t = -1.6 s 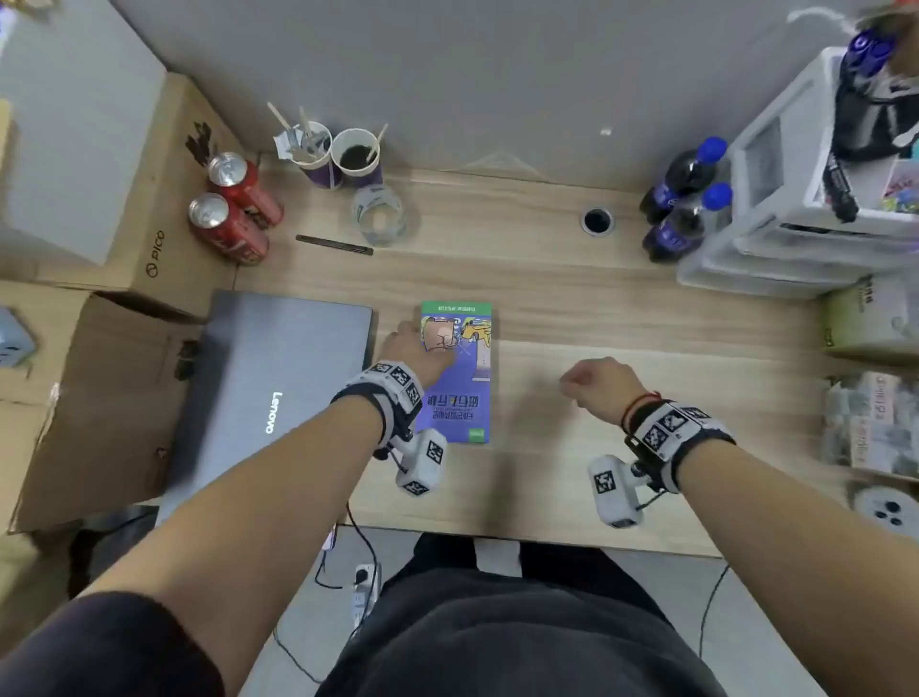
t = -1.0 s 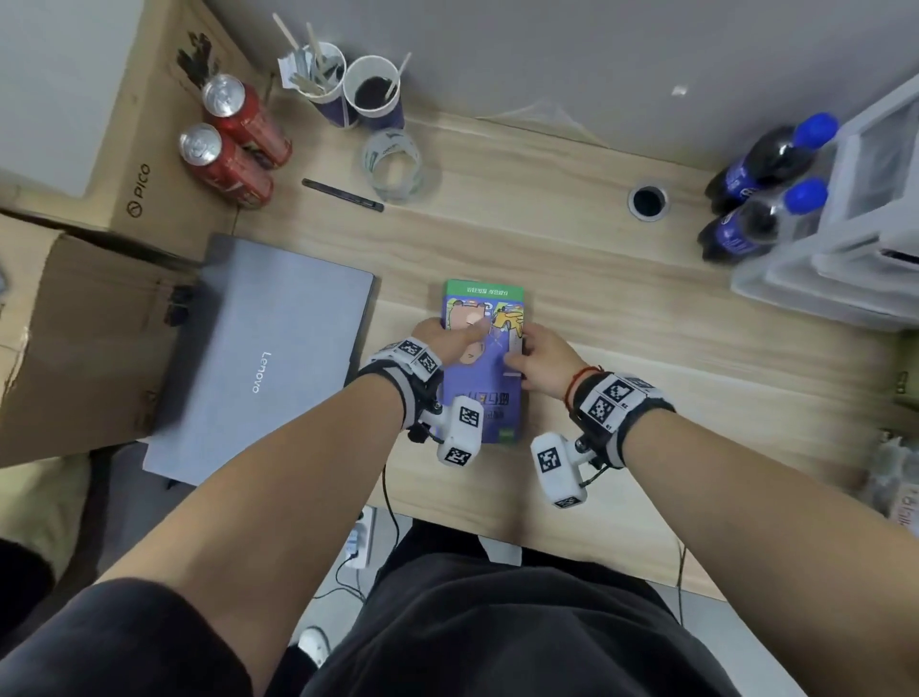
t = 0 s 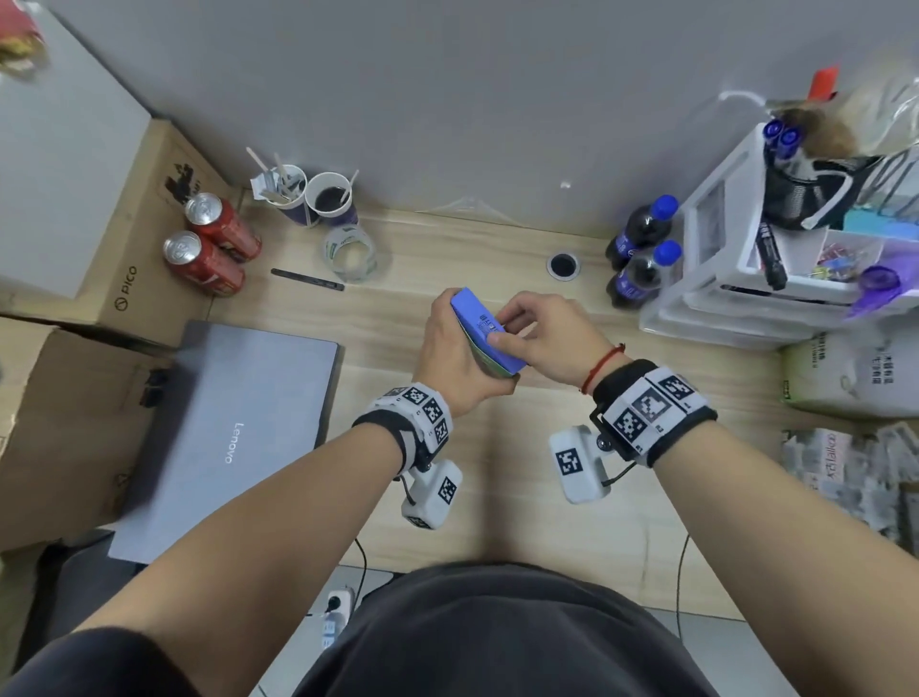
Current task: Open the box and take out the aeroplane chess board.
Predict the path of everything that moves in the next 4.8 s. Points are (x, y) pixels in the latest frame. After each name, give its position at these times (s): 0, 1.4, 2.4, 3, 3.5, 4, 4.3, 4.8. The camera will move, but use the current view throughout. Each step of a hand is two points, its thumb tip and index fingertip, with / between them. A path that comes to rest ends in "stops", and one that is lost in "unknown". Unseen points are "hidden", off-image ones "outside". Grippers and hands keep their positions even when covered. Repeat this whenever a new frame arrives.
purple cardboard game box: (484, 333) (461, 376) (457, 367) (462, 371) (466, 364) (441, 358) (438, 361) (425, 352)
left hand: (521, 376)/(474, 300) (482, 435)/(481, 338) (477, 426)/(481, 332) (482, 429)/(486, 334) (476, 419)/(467, 327) (470, 412)/(455, 319) (467, 414)/(458, 321) (463, 412)/(479, 305)
right hand: (490, 336)/(498, 328) (499, 365)/(500, 333) (500, 374)/(506, 377) (508, 374)/(507, 377) (530, 354)/(536, 329) (505, 343)/(491, 334) (516, 363)/(516, 355) (506, 365)/(506, 348)

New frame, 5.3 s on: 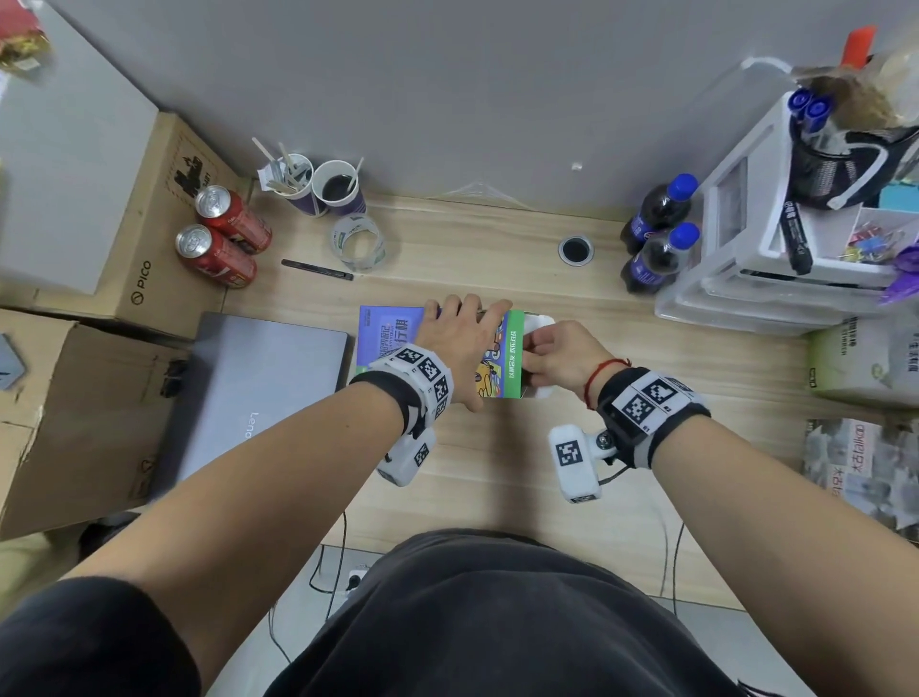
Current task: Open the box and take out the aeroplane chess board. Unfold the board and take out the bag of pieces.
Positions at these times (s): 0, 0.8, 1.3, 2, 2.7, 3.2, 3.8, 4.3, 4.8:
purple cardboard game box: (441, 351) (484, 352) (492, 345) (500, 351) (413, 358) (413, 320) (412, 328) stops
folding aeroplane chess board: hidden hidden hidden hidden (619, 270) (550, 350) (533, 374) (556, 374) (551, 367)
left hand: (478, 412)/(498, 302) (439, 406)/(448, 312) (431, 400)/(435, 312) (433, 406)/(438, 320) (368, 417)/(345, 345) (449, 363)/(392, 324) (551, 401)/(526, 357) (544, 355)/(534, 360) (564, 366)/(553, 333)
right hand: (519, 360)/(517, 356) (553, 356)/(550, 356) (564, 347)/(566, 349) (569, 352)/(575, 353) (697, 255)/(693, 262) (605, 324)/(601, 326) (561, 343)/(545, 347) (552, 370)/(554, 357) (533, 397)/(539, 351)

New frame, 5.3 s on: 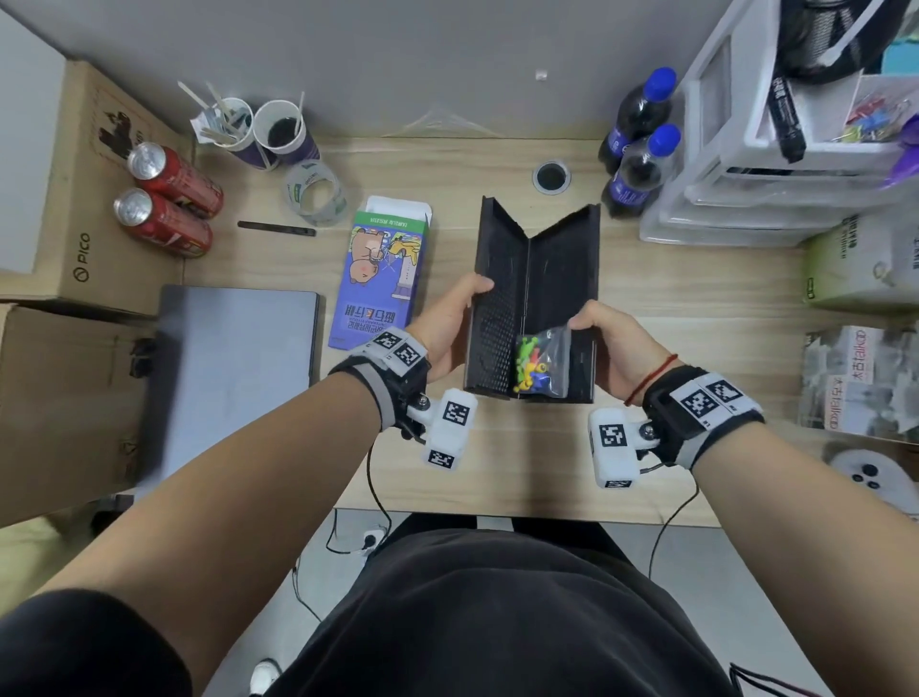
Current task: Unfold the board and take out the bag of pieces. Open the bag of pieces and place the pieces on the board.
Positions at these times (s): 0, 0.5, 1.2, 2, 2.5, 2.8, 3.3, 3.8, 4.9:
folding aeroplane chess board: (533, 305) (554, 314) (574, 273) (526, 325) (519, 322) (515, 328) stops
small clear zip bag: (543, 362) (554, 361) (514, 315) (446, 322) (459, 324) (471, 317) (517, 313) (503, 304) (516, 299)
bunch of colourful game pieces: (531, 366) (538, 361) (504, 324) (448, 325) (459, 329) (465, 323) (516, 318) (487, 311) hidden
left hand: (494, 285)/(513, 302) (533, 343)/(508, 282) (532, 333)/(502, 323) (465, 328)/(461, 340) (471, 335)/(465, 344) (480, 326)/(459, 325) (510, 335)/(464, 275) (524, 321)/(504, 316) (511, 293)/(516, 295)
right hand: (564, 329)/(553, 322) (581, 323)/(569, 309) (607, 287)/(593, 274) (562, 401)/(540, 352) (552, 377)/(559, 343) (535, 360)/(547, 347) (533, 299)/(539, 313) (529, 299)/(535, 314) (512, 315)/(522, 310)

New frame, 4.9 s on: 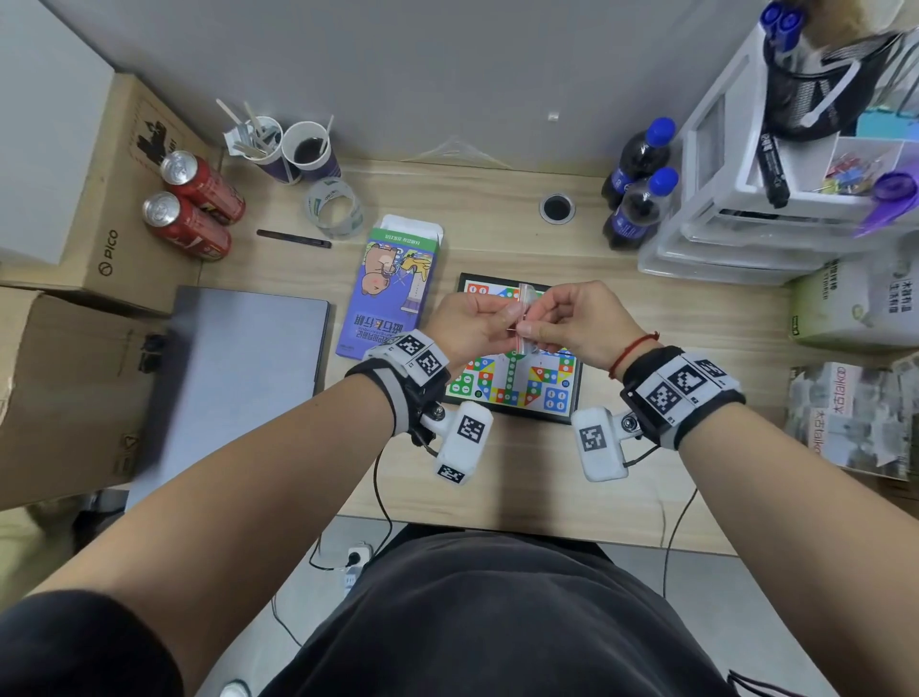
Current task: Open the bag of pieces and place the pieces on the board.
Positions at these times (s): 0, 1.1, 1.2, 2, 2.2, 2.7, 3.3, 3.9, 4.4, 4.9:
small clear zip bag: (523, 316) (524, 317) (524, 317) (521, 319) (521, 315) (519, 311) (518, 309) (521, 320) (519, 341) (524, 327)
left hand: (518, 310)/(522, 313) (512, 312)/(520, 311) (512, 312)/(522, 311) (522, 316)/(520, 316) (526, 317)/(523, 315) (519, 309)/(519, 309) (518, 309)/(518, 308) (516, 316)/(519, 319) (515, 309)/(516, 331) (504, 322)/(482, 333)
right hand: (518, 331)/(528, 326) (516, 329)/(525, 322) (522, 328)/(525, 324) (522, 332)/(525, 318) (518, 336)/(516, 319) (517, 334)/(512, 316) (519, 331)/(511, 313) (523, 326)/(516, 325) (533, 328)/(527, 339) (543, 315)/(548, 324)

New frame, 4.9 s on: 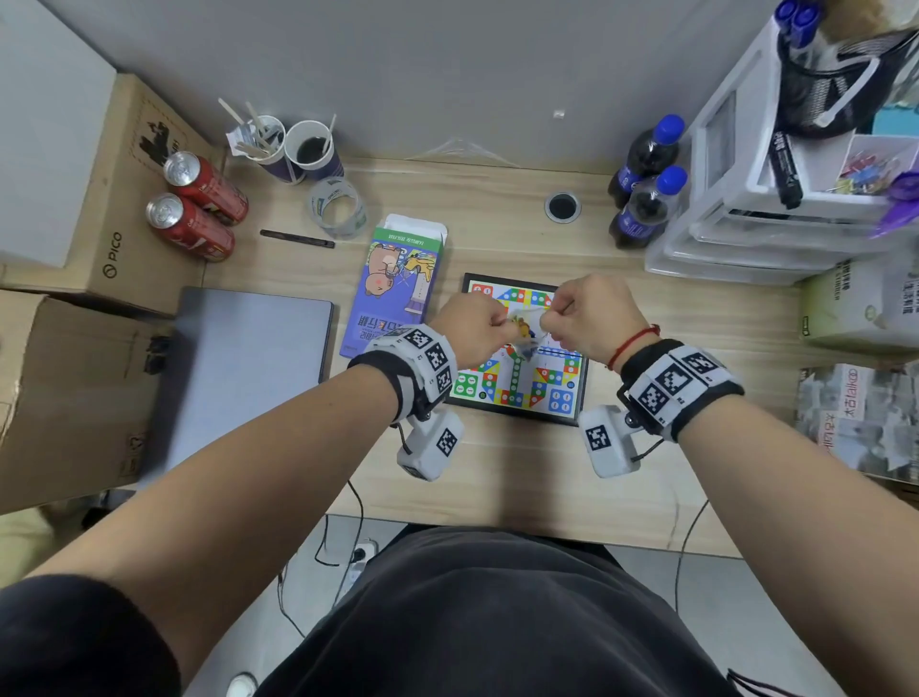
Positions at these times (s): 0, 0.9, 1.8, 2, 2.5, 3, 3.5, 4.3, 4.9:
small clear zip bag: (528, 331) (516, 301) (568, 282) (584, 267) (640, 346) hidden hidden hidden (630, 358)
bunch of colourful game pieces: (524, 333) (538, 304) (526, 314) (520, 312) (532, 320) (546, 327) hidden hidden hidden
left hand: (508, 325)/(486, 336) (495, 278)/(510, 285) (541, 275)/(556, 287) (529, 274)/(541, 287) (540, 301)/(536, 318) (550, 309)/(552, 322) (471, 331)/(477, 353) (447, 351)/(445, 376) (443, 360)/(446, 388)
right hand: (548, 318)/(553, 327) (513, 339)/(520, 287) (586, 299)/(559, 255) (595, 296)/(582, 252) (642, 368)/(647, 345) (562, 329)/(571, 312) (573, 330)/(580, 328) (570, 327)/(574, 326) (484, 376)/(485, 373)

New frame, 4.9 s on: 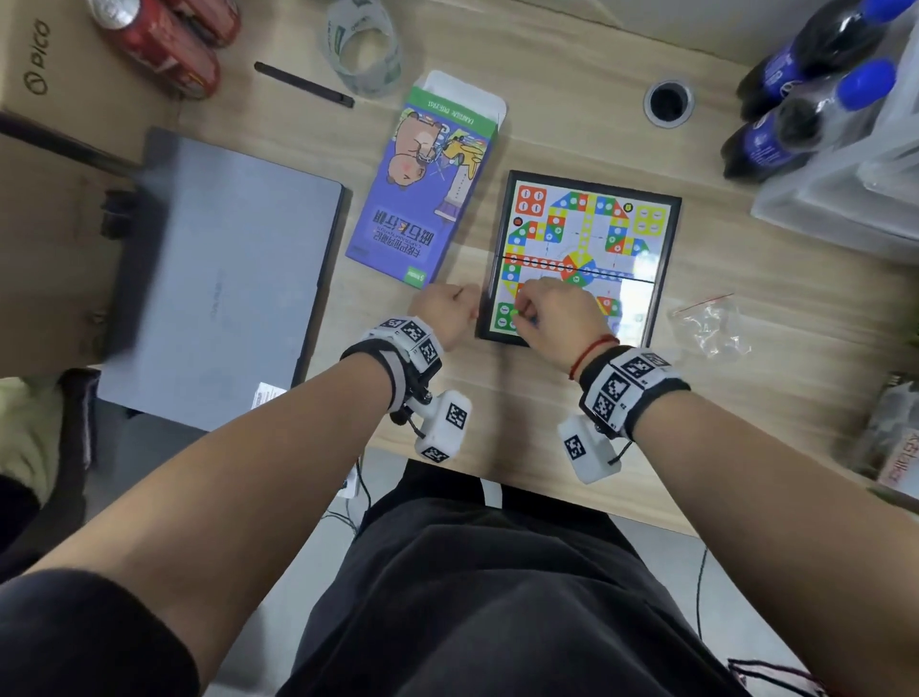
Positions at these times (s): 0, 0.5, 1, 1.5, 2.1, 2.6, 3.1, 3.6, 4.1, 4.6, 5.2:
small green game piece: hidden hidden hidden hidden hidden (504, 265) (516, 310) (516, 312) hidden hidden hidden
left hand: (473, 286)/(471, 322) (473, 289)/(472, 323) (473, 273)/(486, 314) (478, 269)/(502, 292) (480, 267)/(495, 282) (480, 261)/(473, 296) (459, 275)/(455, 312) (468, 277)/(467, 309) (478, 274)/(504, 283) (480, 283)/(504, 280) (471, 291)/(496, 287)
right hand: (519, 315)/(521, 311) (513, 316)/(514, 307) (513, 309)/(512, 299) (481, 287)/(484, 283) (488, 284)/(488, 280) (505, 276)/(510, 275) (503, 316)/(505, 306) (505, 322)/(498, 305) (489, 303)/(485, 292) (478, 324)/(476, 314) (479, 326)/(476, 310)

